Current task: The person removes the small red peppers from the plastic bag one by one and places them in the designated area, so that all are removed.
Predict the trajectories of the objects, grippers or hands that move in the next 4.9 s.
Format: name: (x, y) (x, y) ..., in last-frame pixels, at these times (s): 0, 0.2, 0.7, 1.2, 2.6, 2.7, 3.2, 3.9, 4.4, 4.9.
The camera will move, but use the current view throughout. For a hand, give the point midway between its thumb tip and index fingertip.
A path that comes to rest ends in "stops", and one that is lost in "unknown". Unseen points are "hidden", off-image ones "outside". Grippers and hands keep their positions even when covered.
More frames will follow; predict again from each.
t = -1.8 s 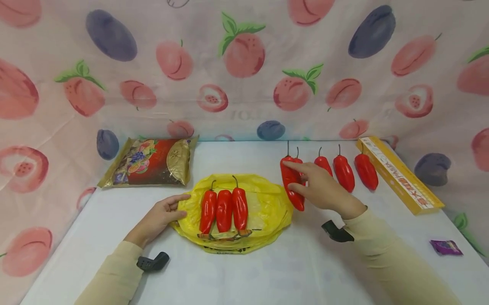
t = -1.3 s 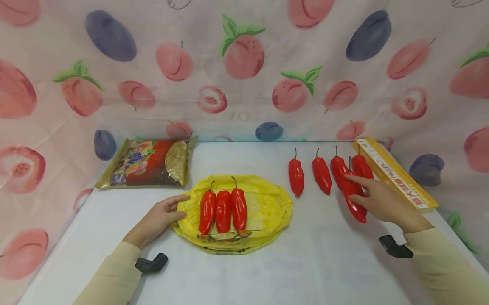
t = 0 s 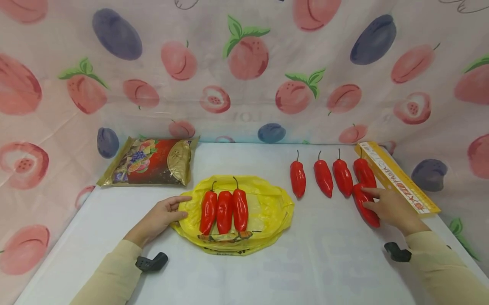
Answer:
red pepper: (241, 211) (241, 211) (241, 211) (241, 211) (241, 211) (241, 211) (240, 210) (244, 209) (245, 204) (279, 188)
right hand: (364, 199) (363, 199) (366, 196) (353, 190) (246, 202) (242, 204) (234, 209) (238, 208) (241, 202) (278, 185)

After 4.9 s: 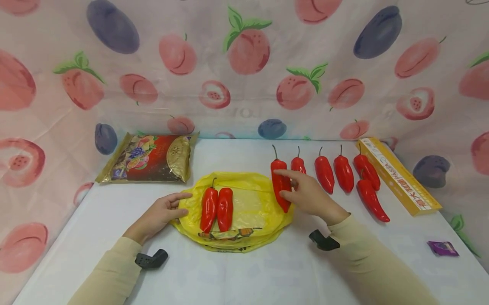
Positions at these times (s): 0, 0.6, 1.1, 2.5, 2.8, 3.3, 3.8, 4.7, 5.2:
red pepper: (280, 185) (332, 183) (348, 194) (342, 198) (340, 196) stops
right hand: (279, 183) (330, 180) (345, 188) (341, 193) (340, 191) (342, 191) (343, 188) (309, 179) (263, 192)

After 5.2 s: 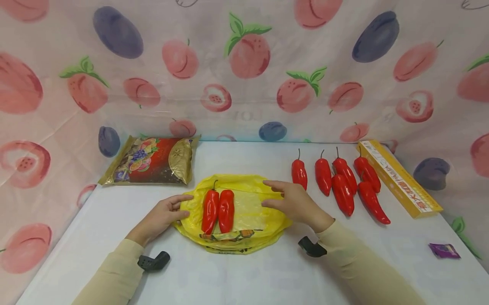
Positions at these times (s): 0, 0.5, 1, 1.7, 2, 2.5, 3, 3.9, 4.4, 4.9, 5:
stemless red pepper: (226, 211) (226, 211) (226, 210) (235, 207) (236, 206) (246, 199) (267, 191) (316, 191) (322, 198) stops
right hand: (264, 193) (234, 203) (222, 206) (227, 205) (229, 204) (240, 196) (261, 189) (312, 187) (319, 192) stops

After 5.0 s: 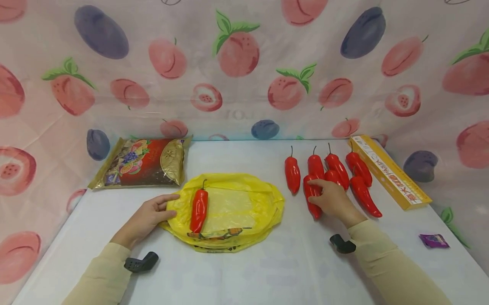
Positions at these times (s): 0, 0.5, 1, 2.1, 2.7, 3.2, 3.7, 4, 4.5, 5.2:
red pepper: (199, 211) (199, 211) (199, 211) (199, 211) (199, 211) (194, 217) (199, 217) (209, 214) (230, 209) (236, 207)
right hand: (309, 191) (308, 190) (309, 189) (240, 193) (203, 205) (191, 206) (197, 209) (207, 206) (228, 202) (233, 200)

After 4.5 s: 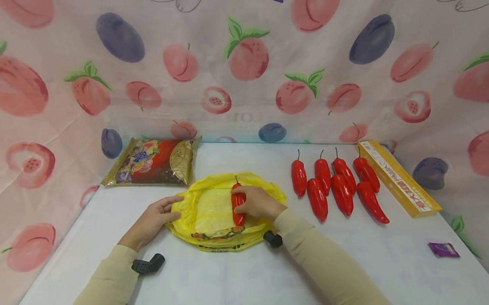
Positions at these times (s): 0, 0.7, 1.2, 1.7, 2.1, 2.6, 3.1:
red pepper: (238, 205) (244, 203) (242, 204) (254, 194) (282, 189) (297, 196) hidden
right hand: (234, 202) (240, 200) (239, 201) (252, 189) (280, 186) (295, 191) unknown

